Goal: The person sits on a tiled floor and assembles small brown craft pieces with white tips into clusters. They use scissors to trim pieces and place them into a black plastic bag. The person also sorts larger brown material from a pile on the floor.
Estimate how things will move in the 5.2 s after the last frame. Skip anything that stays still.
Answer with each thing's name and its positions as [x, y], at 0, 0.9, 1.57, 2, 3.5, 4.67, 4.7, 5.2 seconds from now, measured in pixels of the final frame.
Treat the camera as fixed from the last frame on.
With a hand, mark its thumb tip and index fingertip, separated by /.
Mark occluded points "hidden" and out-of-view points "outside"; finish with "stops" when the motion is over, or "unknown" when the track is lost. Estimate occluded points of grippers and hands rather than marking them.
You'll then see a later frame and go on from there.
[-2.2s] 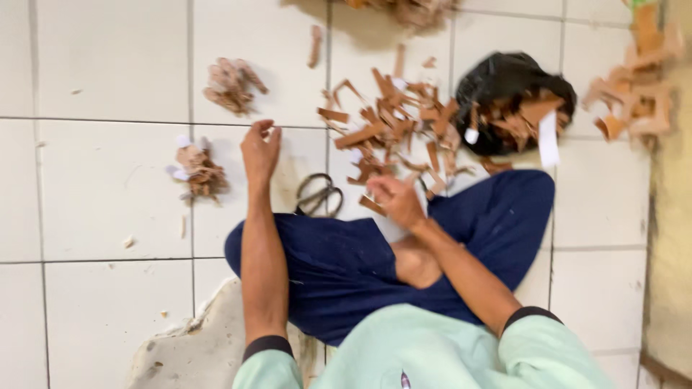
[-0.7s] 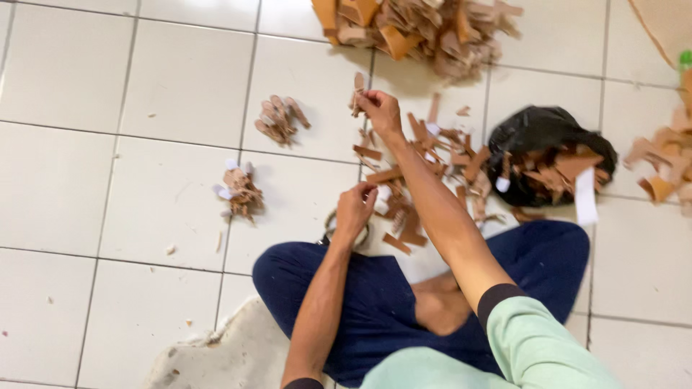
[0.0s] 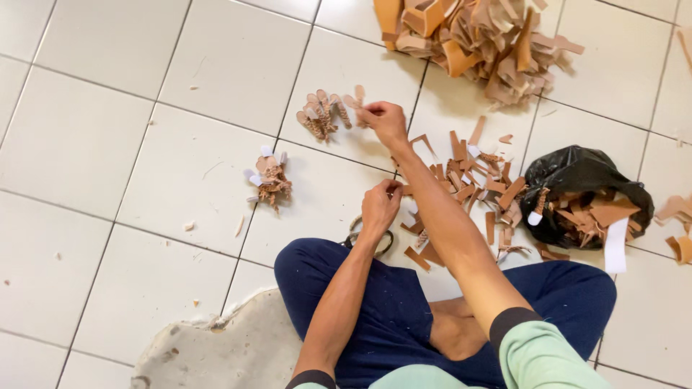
black plastic bag: [585, 198] [585, 198] [585, 198] [585, 198] [585, 198] [587, 200] [589, 198] [573, 186]
bunch of brown scraps: [465, 189] [465, 189] [465, 189] [477, 196] [468, 193] [618, 189] [621, 187] [586, 192]
left hand: [400, 187]/[399, 184] [352, 171]/[343, 163] [392, 173]/[387, 147] [443, 162]/[441, 145] [418, 174]/[425, 153] [548, 165]/[541, 162] [551, 166]/[544, 162] [539, 135]/[524, 138]
right hand: [355, 107]/[359, 107] [375, 213]/[374, 198] [436, 219]/[467, 192] [440, 206]/[463, 188] [415, 219]/[449, 172] [568, 157]/[577, 161] [566, 152]/[582, 157] [520, 180]/[537, 169]

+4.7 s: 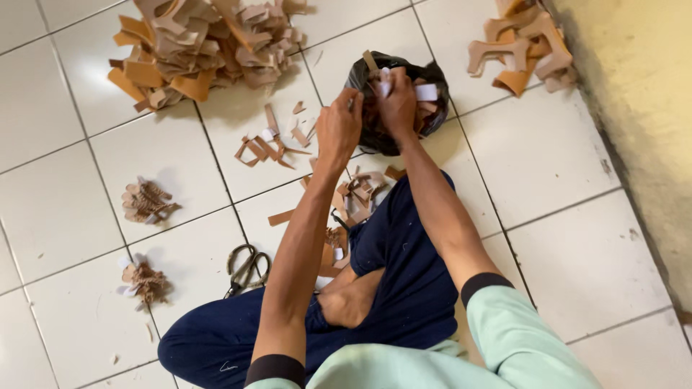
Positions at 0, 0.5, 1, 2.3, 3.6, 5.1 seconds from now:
bunch of brown scraps: [384, 89] [368, 111] hidden hidden hidden hidden
bunch of brown and white scraps: [348, 209] [348, 209] [348, 209] [308, 213] [312, 218] [372, 112]
left hand: [359, 96]/[356, 96] [329, 80]/[327, 88] [261, 151]/[239, 130] [295, 180]/[297, 147] [318, 222]/[301, 196] [356, 116]/[347, 104]
right hand: [368, 73]/[385, 65] [357, 121]/[363, 101] [287, 168]/[299, 115] [314, 184]/[325, 161] [345, 197]/[361, 158] [373, 98]/[372, 93]

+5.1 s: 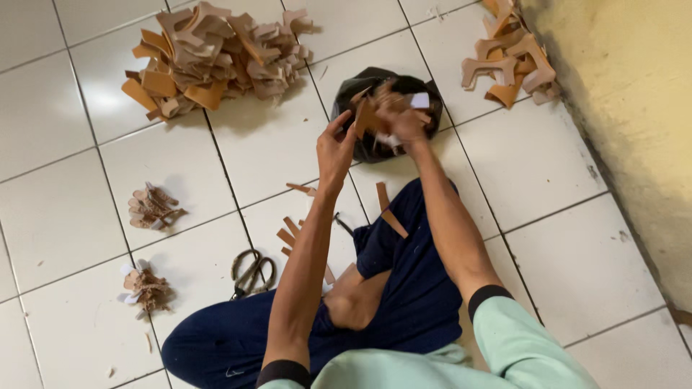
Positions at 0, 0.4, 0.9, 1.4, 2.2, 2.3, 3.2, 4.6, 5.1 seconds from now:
handful of brown offcut strips: [297, 229] [297, 229] [297, 229] [302, 230] [300, 219] [300, 219] [300, 206] hidden hidden
brown offcut strip: hidden hidden hidden hidden hidden [308, 243] [308, 243] [315, 227] [310, 220]
left hand: [359, 126]/[350, 115] [341, 135]/[332, 112] [304, 241]/[297, 226] [332, 246]/[328, 242] [315, 229]/[317, 220] [308, 229]/[309, 220] [293, 225]/[294, 214] [318, 230]/[315, 224] [319, 224]/[312, 218]
right hand: [375, 109]/[373, 106] [360, 105]/[373, 103] [375, 214]/[381, 213] [361, 212]/[382, 182] [324, 231]/[308, 205] [320, 224]/[309, 204] [311, 199]/[316, 192] [360, 253]/[361, 252] [342, 232]/[340, 222]

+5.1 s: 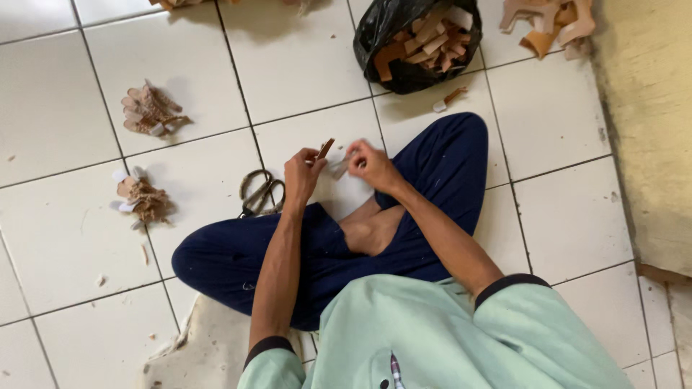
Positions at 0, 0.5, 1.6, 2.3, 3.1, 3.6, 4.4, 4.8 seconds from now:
black plastic bag: [417, 42] [417, 42] [417, 42] [412, 38] [410, 57] [410, 67] [403, 60] [403, 60]
brown offcut strip: [324, 149] [324, 148] [373, 75] hidden hidden hidden hidden hidden
left hand: [325, 159]/[317, 153] [320, 155]/[318, 151] [367, 94]/[365, 80] [357, 58]/[351, 31] [332, 51]/[315, 19] [371, 78]/[363, 61] [270, 198]/[245, 182] [265, 191]/[246, 176]
right hand: [350, 169]/[348, 159] [338, 163]/[346, 159] [434, 87]/[445, 82] [455, 60]/[455, 58] [476, 21]/[480, 11] [370, 94]/[369, 78] [345, 166]/[333, 146] [360, 173]/[358, 168]

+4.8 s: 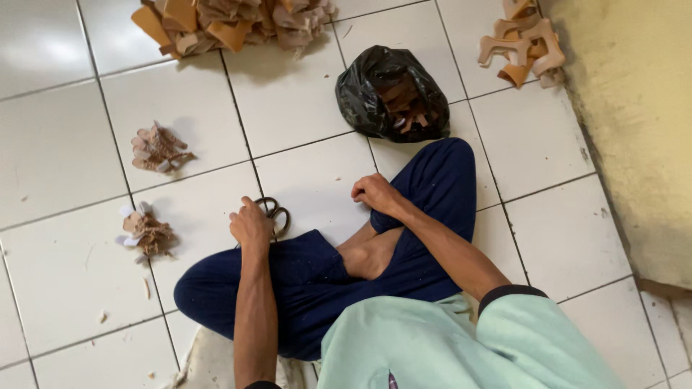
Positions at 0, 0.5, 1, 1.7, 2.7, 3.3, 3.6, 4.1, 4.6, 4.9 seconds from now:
black plastic bag: [393, 94] [393, 94] [389, 98] [395, 95] [391, 96] [517, 82] [552, 114] [553, 123] [548, 116] [561, 115]
left hand: [265, 221]/[247, 207] [270, 215]/[248, 202] [267, 222]/[245, 211] [385, 156]/[365, 135] [379, 124]/[358, 97] [466, 62]/[463, 21] [522, 106]/[528, 54] [471, 152]/[458, 114] [462, 190]/[472, 163] [316, 180]/[313, 167]
right hand: [358, 200]/[355, 195] [422, 142]/[412, 137] [404, 108]/[410, 92] [381, 115]/[384, 100] [427, 104]/[427, 105] [598, 100]/[588, 84] [568, 128]/[579, 119] [516, 149]/[544, 140] [484, 134]/[510, 128] [472, 159]/[493, 143]

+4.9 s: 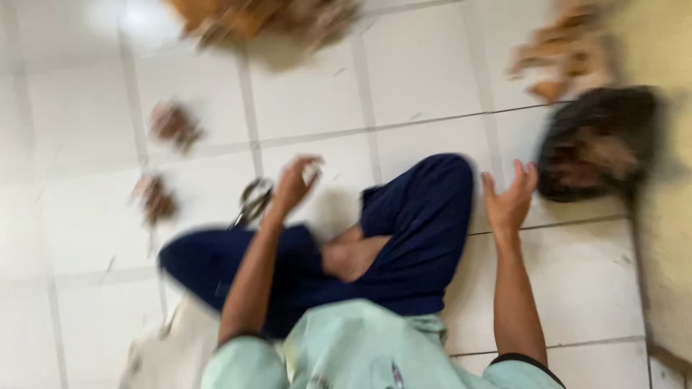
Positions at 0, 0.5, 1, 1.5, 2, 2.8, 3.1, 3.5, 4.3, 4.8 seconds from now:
black metal scissors: [252, 202] [279, 196] [323, 169] [327, 179] [325, 186] [314, 179] [335, 170] [368, 141] [379, 138] [379, 138]
left hand: [320, 173]/[320, 160] [293, 196]/[294, 186] [309, 175]/[303, 170] [321, 168]/[314, 161] [322, 173]/[323, 166] [315, 167]/[312, 160] [333, 170]/[324, 150] [295, 162]/[281, 149] [264, 195]/[257, 187] [251, 219]/[231, 219]
right hand: [486, 177]/[513, 164] [341, 190]/[339, 177] [341, 187]/[347, 166] [336, 193]/[341, 165] [333, 176]/[333, 159] [334, 189]/[331, 168] [352, 178]/[350, 151] [384, 149]/[387, 128] [340, 158]/[347, 137] [282, 173]/[284, 154]

